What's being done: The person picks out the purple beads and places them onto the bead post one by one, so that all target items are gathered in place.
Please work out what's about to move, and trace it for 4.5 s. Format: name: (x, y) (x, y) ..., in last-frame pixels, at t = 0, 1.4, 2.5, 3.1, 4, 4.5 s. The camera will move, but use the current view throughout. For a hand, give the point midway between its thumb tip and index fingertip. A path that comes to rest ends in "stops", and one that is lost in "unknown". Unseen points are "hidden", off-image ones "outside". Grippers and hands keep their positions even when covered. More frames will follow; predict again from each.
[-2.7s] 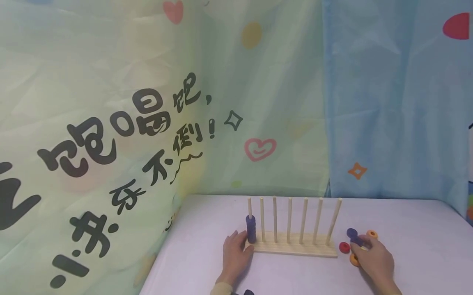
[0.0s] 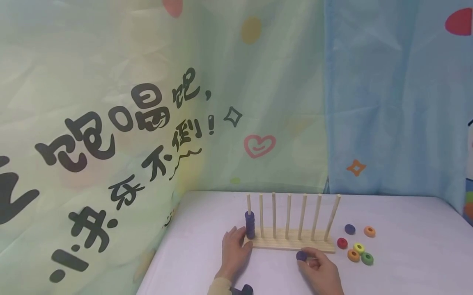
purple ring bead: (302, 256) (270, 243) (261, 222) (255, 211) (250, 198) (250, 192)
right hand: (304, 251) (273, 240) (265, 221) (259, 210) (255, 196) (254, 190)

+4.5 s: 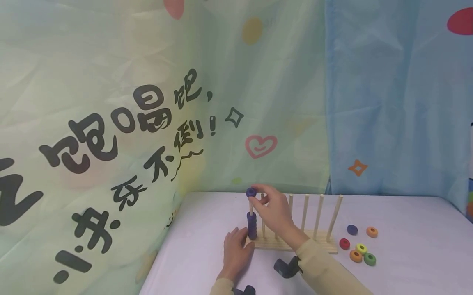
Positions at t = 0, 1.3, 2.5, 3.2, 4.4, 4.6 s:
purple ring bead: (251, 193) (251, 211) stops
right hand: (256, 191) (269, 207) (301, 241) (313, 245) (350, 241) (357, 242)

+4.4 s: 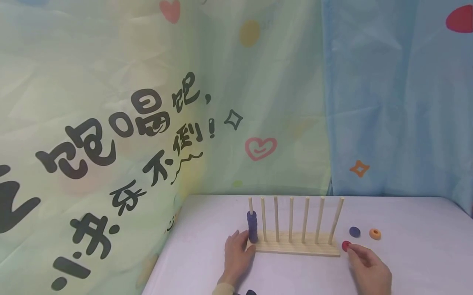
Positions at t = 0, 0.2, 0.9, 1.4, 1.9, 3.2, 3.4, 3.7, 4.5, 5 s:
right hand: (352, 244) (360, 244) (371, 243) (374, 235) (373, 230) (359, 229) (359, 229) (360, 229) (362, 227) (351, 234)

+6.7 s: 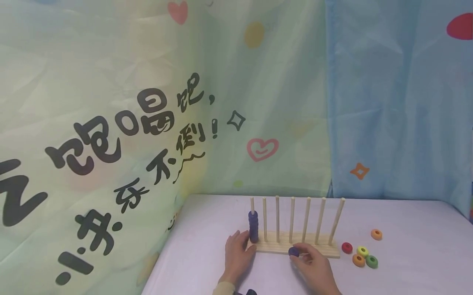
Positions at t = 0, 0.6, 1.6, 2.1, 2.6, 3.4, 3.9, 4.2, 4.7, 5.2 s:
purple ring bead: (294, 252) (280, 252) (266, 233) (265, 222) (258, 214) (255, 197) (253, 195) (253, 196) (253, 210) (253, 210)
right hand: (296, 247) (282, 247) (270, 230) (268, 219) (263, 212) (259, 196) (258, 193) (256, 194) (263, 202) (273, 210)

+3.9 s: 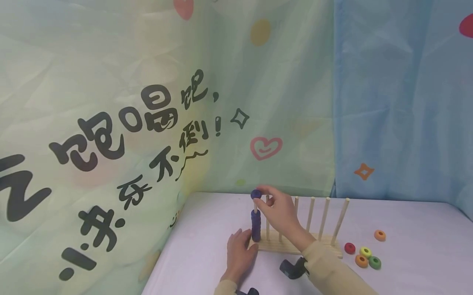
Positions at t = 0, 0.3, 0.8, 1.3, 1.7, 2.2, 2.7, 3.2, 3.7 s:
purple ring bead: (256, 194) (255, 195) (255, 208) stops
right hand: (261, 192) (259, 193) (266, 201) (277, 210) (279, 227) (298, 239) (310, 248) (320, 247) (323, 248)

